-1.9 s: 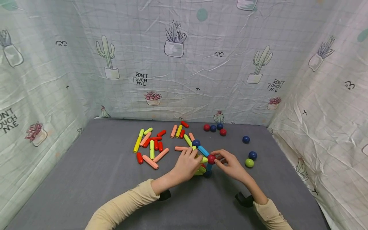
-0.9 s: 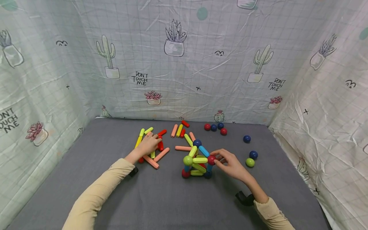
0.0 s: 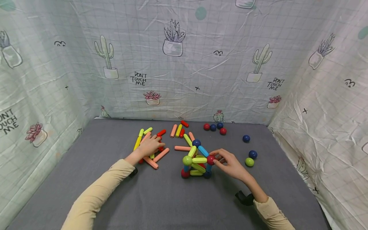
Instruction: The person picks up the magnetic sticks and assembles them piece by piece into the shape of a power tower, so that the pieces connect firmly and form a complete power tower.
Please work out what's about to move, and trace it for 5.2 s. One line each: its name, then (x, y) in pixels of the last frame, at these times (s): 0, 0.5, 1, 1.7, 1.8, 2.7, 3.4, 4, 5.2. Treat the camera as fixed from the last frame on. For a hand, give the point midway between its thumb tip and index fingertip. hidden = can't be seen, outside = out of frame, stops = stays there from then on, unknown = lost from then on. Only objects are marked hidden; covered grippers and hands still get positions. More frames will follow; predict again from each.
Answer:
short red stick: (161, 149) (179, 139) (198, 132) (198, 136) stops
short red stick: (182, 134) (182, 134) (182, 134) (182, 134) (182, 134) hidden (187, 139) (184, 135) (199, 142)
long yellow stick: (179, 130) (179, 130) (179, 130) (179, 130) (179, 130) (179, 130) (181, 139) (184, 147) (176, 143)
left hand: (161, 148) (181, 141) (199, 134) (184, 132) (182, 133) (180, 140) (187, 141) (184, 133) (198, 136)

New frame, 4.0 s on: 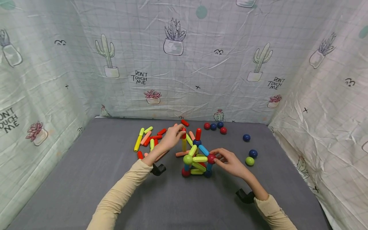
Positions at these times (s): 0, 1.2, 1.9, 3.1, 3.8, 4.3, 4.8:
short red stick: (184, 134) (199, 140) (212, 149) stops
long yellow stick: (184, 145) (177, 141) stops
short lime-green stick: (152, 153) (152, 153) (152, 153) (152, 156) (168, 147) (190, 153) (190, 153)
left hand: (184, 132) (198, 135) (213, 146) (153, 157) (169, 149) (191, 152) (190, 156)
right hand: (211, 157) (211, 157) (213, 156) (212, 157) (212, 158) (212, 158) (226, 148)

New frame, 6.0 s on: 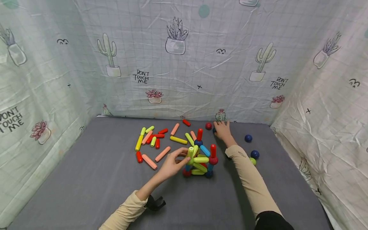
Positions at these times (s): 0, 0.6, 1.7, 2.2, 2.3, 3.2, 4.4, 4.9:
dark blue ball: (214, 129) (206, 118) (201, 125) stops
red ball: (225, 131) (225, 131) (225, 131) (224, 130) (223, 132) (212, 121) (214, 139) (214, 139)
right hand: (214, 129) (203, 119) (221, 121) (222, 130) (221, 131) (212, 121) (220, 121) (223, 119)

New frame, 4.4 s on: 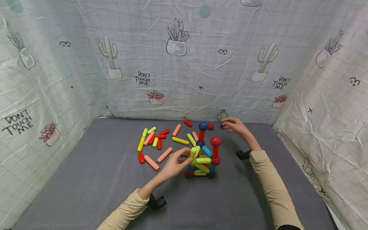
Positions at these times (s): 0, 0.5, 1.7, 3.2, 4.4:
dark blue ball: (223, 126) (223, 126) (221, 117) (195, 146) (195, 146)
left hand: (192, 156) (192, 156) (192, 156) (193, 155) (150, 162)
right hand: (222, 122) (225, 119) (219, 118) (211, 144) (217, 151)

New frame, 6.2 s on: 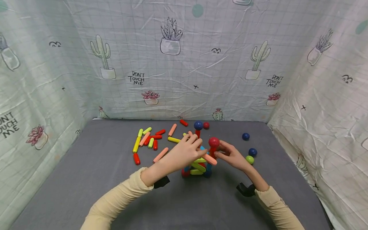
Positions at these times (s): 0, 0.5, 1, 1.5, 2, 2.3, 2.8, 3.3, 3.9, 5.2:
short red stick: (198, 134) (198, 134) (198, 134) (215, 138) (215, 151) stops
short red stick: (212, 151) (212, 151) (212, 151) (209, 158) (191, 155) (191, 154) (191, 154) (191, 154) (191, 154) hidden
long pink stick: (181, 153) (181, 153) (181, 153) (181, 153) (181, 153) (181, 153) (185, 152) (185, 152) (186, 124) (215, 149)
short lime-green stick: (189, 155) (189, 155) (189, 155) (191, 142) hidden hidden hidden hidden hidden hidden
dark blue ball: (198, 125) (198, 125) (198, 125) (218, 130) (220, 143) stops
red ball: (214, 142) (214, 142) (214, 142) (212, 148) (193, 146) (193, 145) (193, 145) (193, 145) (193, 145) hidden
dark blue ball: (190, 145) (190, 145) (190, 145) (192, 134) (196, 128) stops
long pink stick: (208, 158) (205, 155) (202, 154) (199, 150) (194, 137) stops
left hand: (202, 154) (199, 151) (185, 161) (188, 149) (190, 140) (184, 147) (185, 154) (180, 154) (185, 129) (208, 150)
right hand: (213, 149) (213, 149) (214, 156) (214, 161) (198, 165) (215, 155) (224, 144) (219, 144) stops

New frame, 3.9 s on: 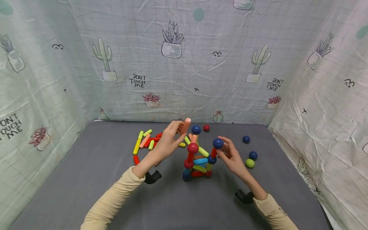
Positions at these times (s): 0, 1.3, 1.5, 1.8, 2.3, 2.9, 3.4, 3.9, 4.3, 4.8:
magnetic stick-and-ball tower: (200, 159) (200, 159) (200, 159) (200, 159) (200, 159) (200, 159) (201, 156) (197, 150) stops
short red stick: (214, 153) (214, 153) (214, 153) (214, 153) (214, 153) (214, 153) (214, 155) (195, 152) (190, 151) (190, 151)
short red stick: (190, 157) hidden hidden hidden hidden (190, 157) (188, 150) (188, 133) (189, 132) hidden
long pink stick: (186, 126) (215, 151) (211, 154) (208, 156) (207, 156) (202, 153) (201, 151) (192, 137) (191, 133) (192, 133)
short lime-green stick: hidden hidden hidden hidden hidden hidden (202, 138) (211, 138) (211, 141) (211, 142)
dark blue ball: (218, 144) (218, 144) (218, 144) (218, 144) (218, 144) (217, 144) (217, 145) (197, 143) (191, 142) (191, 142)
red ball: (193, 148) hidden hidden hidden hidden (191, 147) (189, 140) (190, 125) (193, 123) (193, 124)
dark blue ball: (196, 130) (196, 130) (196, 130) (196, 130) (196, 130) (196, 130) (203, 127) (212, 130) (213, 133) (212, 133)
long pink stick: (194, 139) (194, 139) (194, 139) (194, 139) (194, 139) (194, 138) (197, 137) (201, 134) stops
left hand: (185, 131) (208, 153) (204, 154) (200, 155) (200, 152) (184, 162) (186, 156) (185, 139) (186, 137) (177, 137)
right hand: (217, 145) (217, 145) (217, 145) (217, 145) (217, 146) (214, 154) (213, 155) (201, 159) (196, 160) (217, 142)

